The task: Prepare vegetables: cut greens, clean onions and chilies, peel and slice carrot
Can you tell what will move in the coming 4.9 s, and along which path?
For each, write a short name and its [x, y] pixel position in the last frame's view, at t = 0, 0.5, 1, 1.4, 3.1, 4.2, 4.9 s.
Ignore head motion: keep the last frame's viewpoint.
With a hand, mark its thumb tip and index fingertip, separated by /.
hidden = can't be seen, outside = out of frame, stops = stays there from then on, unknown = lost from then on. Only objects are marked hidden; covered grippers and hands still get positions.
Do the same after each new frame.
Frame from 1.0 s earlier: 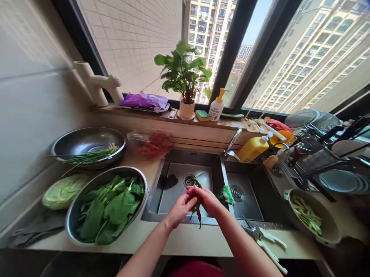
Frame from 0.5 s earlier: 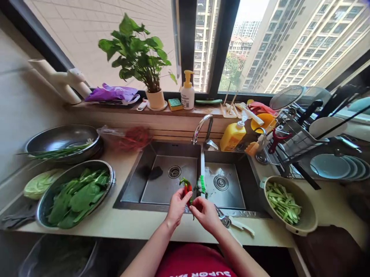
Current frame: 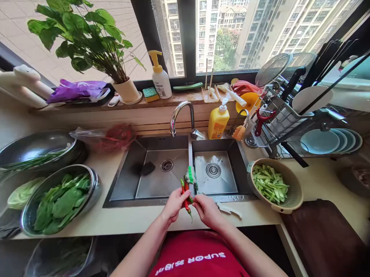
small bunch of red and green chilies: [186, 197] [191, 186] [208, 182] [209, 155] stops
white-handled kitchen scissors: [227, 209] [227, 209] [227, 209] [222, 218] [220, 195] [223, 186] [263, 125]
gray-green plastic basin: [250, 169] [250, 169] [250, 169] [250, 169] [250, 169] hidden [270, 188]
left hand: [193, 189]/[191, 194] [195, 179]/[194, 181] [210, 173]/[211, 181] [216, 209]/[221, 191] [217, 197]/[224, 179] [230, 191]/[224, 188] [270, 134]/[266, 125]
right hand: [194, 204]/[194, 208] [196, 199]/[199, 204] [202, 197]/[203, 204] [241, 200]/[239, 198] [222, 181]/[221, 194] [232, 198]/[234, 198] [288, 214]/[275, 218]

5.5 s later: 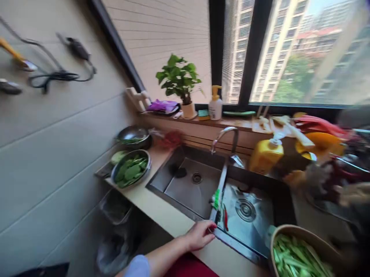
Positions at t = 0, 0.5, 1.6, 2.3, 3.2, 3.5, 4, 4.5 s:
beige colander of sliced greens: [235, 240] [186, 218] [149, 204] [151, 206] [161, 203] [160, 196] [165, 202] [183, 184]
gray-green plastic basin: [234, 245] [184, 221] [141, 206] [143, 208] [153, 206] [143, 207] [140, 207] [150, 183]
left hand: [212, 237]/[216, 229] [129, 191]/[132, 194] [133, 199]/[135, 197] [137, 198]/[135, 198] [136, 215]/[144, 198] [139, 207]/[144, 193] [140, 211]/[149, 195] [144, 196]/[149, 182]

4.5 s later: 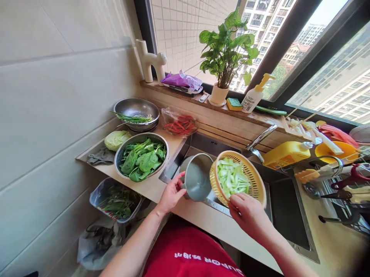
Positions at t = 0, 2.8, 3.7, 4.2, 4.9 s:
clear plastic bag of chilies: [179, 123] [223, 142] [268, 240] [256, 240] [289, 267]
beige colander of sliced greens: [237, 181] [164, 194] stops
gray-green plastic basin: [198, 177] hidden [196, 198] stops
left hand: [188, 191]/[187, 174] [175, 196]/[175, 191] [269, 246]/[256, 245] [235, 233]/[234, 211] [283, 236]/[278, 231]
right hand: [230, 203]/[234, 212] [237, 123]/[235, 125] [280, 255]/[276, 258] [263, 237]/[260, 234] [277, 238]/[269, 224]

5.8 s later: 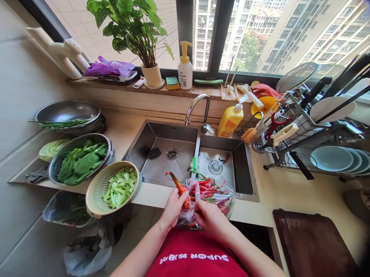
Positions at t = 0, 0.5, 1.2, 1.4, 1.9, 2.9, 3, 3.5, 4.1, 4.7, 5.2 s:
clear plastic bag of chilies: [208, 199] [198, 210] [197, 212] [197, 212] [197, 212] [197, 212] [197, 212] [197, 212] [197, 212] [196, 206] [195, 203]
handful of long red chilies: [180, 189] [176, 193] [197, 185] [198, 186] [187, 186] [194, 190] [195, 190] [190, 193] [186, 192] [153, 192] [73, 209]
left hand: [189, 191]/[187, 192] [179, 196]/[180, 191] [206, 193]/[206, 182] [201, 192]/[200, 188] [193, 194]/[193, 187] [202, 200]/[202, 188] [202, 204]/[204, 190] [196, 204]/[199, 194] [193, 202]/[196, 194] [157, 190]/[157, 187] [89, 203]/[97, 197]
right hand: [199, 211]/[198, 212] [198, 188]/[198, 187] [200, 177]/[205, 179] [205, 170]/[206, 178] [196, 183]/[199, 185] [206, 195]/[207, 202] [206, 193]/[207, 200] [197, 194]/[206, 200] [204, 193]/[199, 193] [196, 197]/[196, 196] [198, 199]/[199, 200]

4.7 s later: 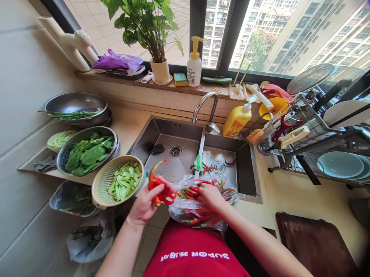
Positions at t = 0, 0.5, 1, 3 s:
clear plastic bag of chilies: [201, 204] [200, 201] [213, 204] [216, 201]
handful of long red chilies: [160, 187] [88, 199] [191, 186] [165, 212]
left hand: [164, 186]/[164, 183] [104, 194]/[110, 189] [203, 187]/[200, 184] [176, 206]/[175, 202]
right hand: [200, 195]/[200, 194] [203, 196]/[203, 198] [203, 195]/[204, 196] [250, 221]/[244, 220]

